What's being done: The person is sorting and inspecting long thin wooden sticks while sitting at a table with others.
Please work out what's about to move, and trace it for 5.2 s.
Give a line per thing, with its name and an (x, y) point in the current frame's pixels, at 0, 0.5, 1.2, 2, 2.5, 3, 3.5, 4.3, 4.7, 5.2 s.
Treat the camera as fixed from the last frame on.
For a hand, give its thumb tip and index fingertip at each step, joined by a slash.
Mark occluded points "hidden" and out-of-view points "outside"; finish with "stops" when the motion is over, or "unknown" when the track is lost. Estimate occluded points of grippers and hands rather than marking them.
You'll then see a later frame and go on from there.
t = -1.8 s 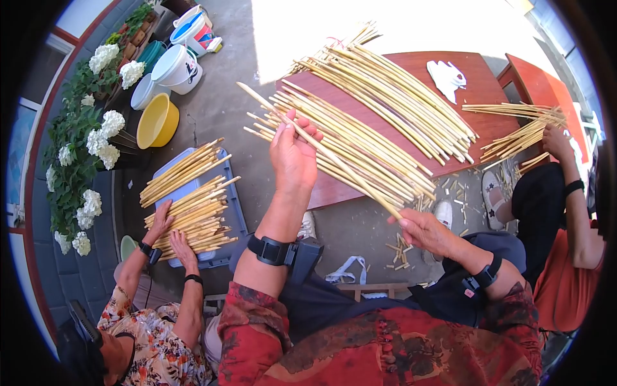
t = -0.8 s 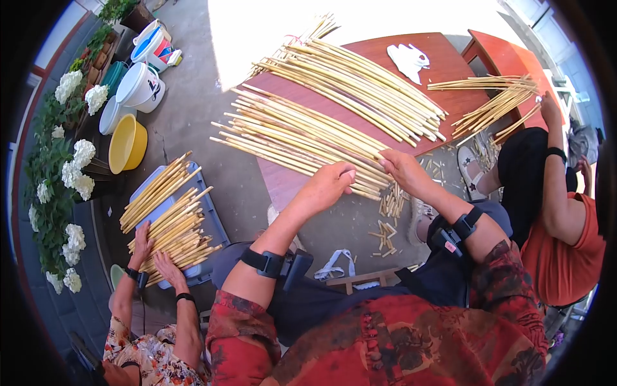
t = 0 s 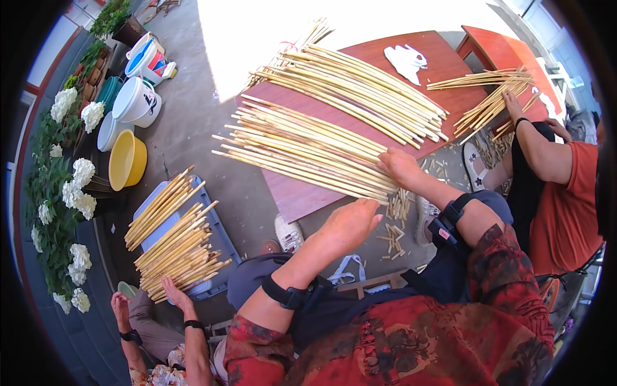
long wooden stick with reddish-brown mottling: hidden hidden hidden (324, 101) (323, 104) (294, 102) (271, 133) (289, 156) (314, 113) (311, 140)
left hand: (378, 219)/(373, 208) (374, 221)/(369, 210) (373, 222)/(368, 211) (362, 212)/(357, 201) (360, 208)/(354, 196) (337, 147)/(336, 142) (289, 129)/(302, 125) (226, 129)/(247, 113) (339, 130)/(359, 127) (256, 116)/(265, 102)
right hand: (381, 164)/(384, 163) (375, 165)/(377, 161) (387, 162)/(379, 156) (387, 138)/(386, 136) (386, 135)/(386, 132) (355, 136)/(353, 135) (359, 186)/(367, 189) (390, 200)/(385, 204) (384, 174)/(373, 185) (396, 188)/(399, 186)

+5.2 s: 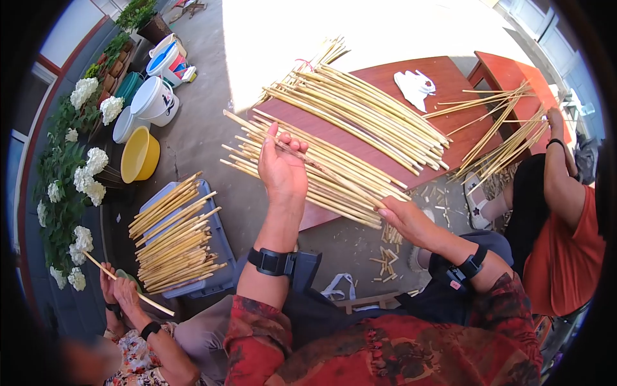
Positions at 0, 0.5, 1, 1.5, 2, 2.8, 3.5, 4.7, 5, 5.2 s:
long wooden stick with reddish-brown mottling: (310, 160) (316, 159) (315, 163) (319, 156) (321, 148) (320, 152) (310, 152) (318, 155) (313, 163) (325, 154)
left hand: (260, 134)/(270, 121) (310, 157)/(320, 143) (285, 146)/(294, 133) (315, 156)/(321, 141) (340, 167)/(348, 155) (326, 158)/(335, 147) (313, 153)/(324, 143) (323, 158)/(335, 149) (281, 144)/(291, 133) (333, 162)/(345, 152)
right hand: (385, 214)/(389, 213) (394, 209)/(392, 196) (389, 218)/(381, 225) (386, 218)/(376, 225) (381, 210)/(374, 212) (381, 213)/(378, 207) (386, 207)/(381, 189) (391, 207)/(384, 188) (385, 217)/(379, 200) (382, 214)/(373, 205)

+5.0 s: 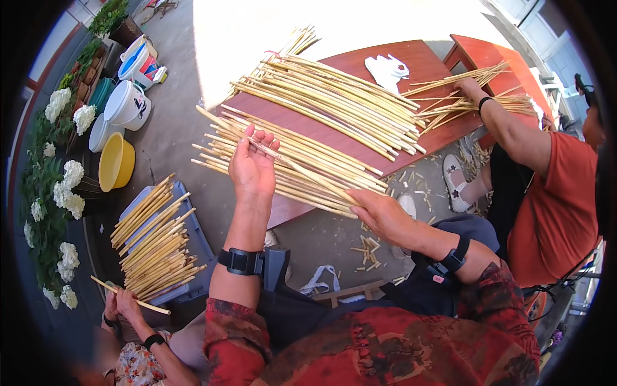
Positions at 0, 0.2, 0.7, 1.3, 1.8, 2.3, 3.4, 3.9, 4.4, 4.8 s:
long wooden stick with reddish-brown mottling: (280, 156) (290, 146) (289, 161) (277, 176) (296, 153) (295, 153) (286, 144) (289, 144) (291, 164) (302, 147)
left hand: (244, 140)/(254, 128) (298, 154)/(310, 143) (254, 139)/(266, 127) (225, 140)/(232, 123) (295, 158)/(307, 144) (290, 151)/(302, 138) (295, 152)/(306, 142) (294, 153)/(307, 141) (261, 143)/(273, 128) (307, 157)/(317, 145)
right hand: (357, 208)/(350, 190) (354, 205)/(345, 196) (354, 213)/(339, 218) (352, 221)/(338, 229) (352, 203)/(337, 213) (354, 207)/(338, 213) (350, 203)/(338, 201) (352, 203)/(345, 197) (354, 217)/(344, 220) (354, 203)/(338, 212)

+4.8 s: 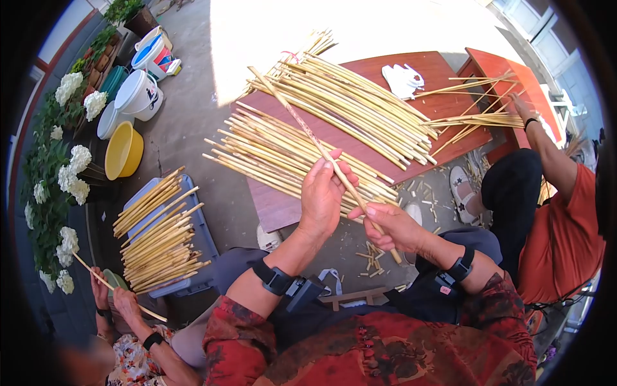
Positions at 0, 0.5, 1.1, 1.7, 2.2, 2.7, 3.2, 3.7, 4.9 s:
long wooden stick with reddish-brown mottling: (322, 151) (309, 172) (329, 152) (304, 173) (303, 173) (326, 155) (293, 171) (307, 158) (321, 184)
left hand: (326, 161)/(336, 149) (274, 139)/(285, 126) (350, 182)/(356, 171) (266, 135)/(274, 121) (259, 135)/(267, 123) (317, 152)/(329, 141) (242, 135)/(249, 123) (306, 160)/(316, 148) (269, 133)/(279, 123)
right hand: (369, 209)/(352, 217) (366, 228)/(353, 235) (371, 207)/(357, 216) (365, 230)/(355, 236) (361, 232)/(353, 236) (369, 212)/(353, 226) (369, 229)/(359, 227) (368, 223)/(359, 221) (372, 229)/(359, 243)

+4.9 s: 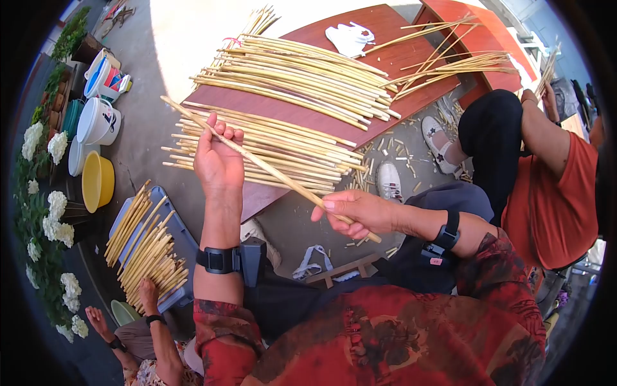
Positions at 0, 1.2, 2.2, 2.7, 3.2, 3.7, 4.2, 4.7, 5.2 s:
long wooden stick with reddish-brown mottling: (262, 164) (249, 164) (255, 145) hidden hidden hidden hidden hidden hidden
long thin yellowish wooden stick: hidden hidden hidden hidden hidden hidden (288, 43) (303, 30) (222, 95)
left hand: (202, 127)/(210, 113) (204, 134)/(217, 129) (154, 237)/(152, 219) (293, 161)/(306, 158) (314, 142)/(321, 140) (306, 130)/(312, 129) (295, 146)/(299, 143) (296, 138)/(301, 132) (265, 115)/(282, 109)
right hand: (327, 200)/(318, 218) (324, 215)/(328, 205) (334, 171)/(332, 163) (314, 157)/(312, 152) (308, 149)/(310, 141) (334, 100)/(330, 98) (342, 63)/(341, 61) (345, 57)/(342, 54) (313, 149)/(316, 142)

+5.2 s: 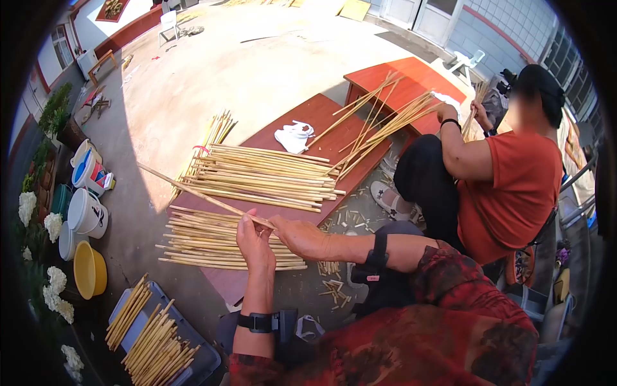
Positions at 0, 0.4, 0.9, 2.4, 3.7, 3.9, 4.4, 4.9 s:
long thin yellowish wooden stick: (212, 200) (213, 237) (254, 256) (275, 256) (237, 236) (231, 226) (235, 225) (245, 227)
left hand: (245, 213)/(255, 207) (207, 229)/(216, 223) (171, 238)/(180, 226) (182, 226)/(192, 215) (203, 221)/(213, 211) (213, 218)/(219, 211) (220, 215)/(225, 215) (229, 215)/(232, 220)
right hand: (281, 231)/(282, 226) (295, 270)/(294, 264) (356, 280)/(351, 277) (372, 283)/(365, 282) (310, 278)/(304, 281) (294, 265)/(287, 268) (279, 258)/(271, 262) (279, 255)/(270, 259)

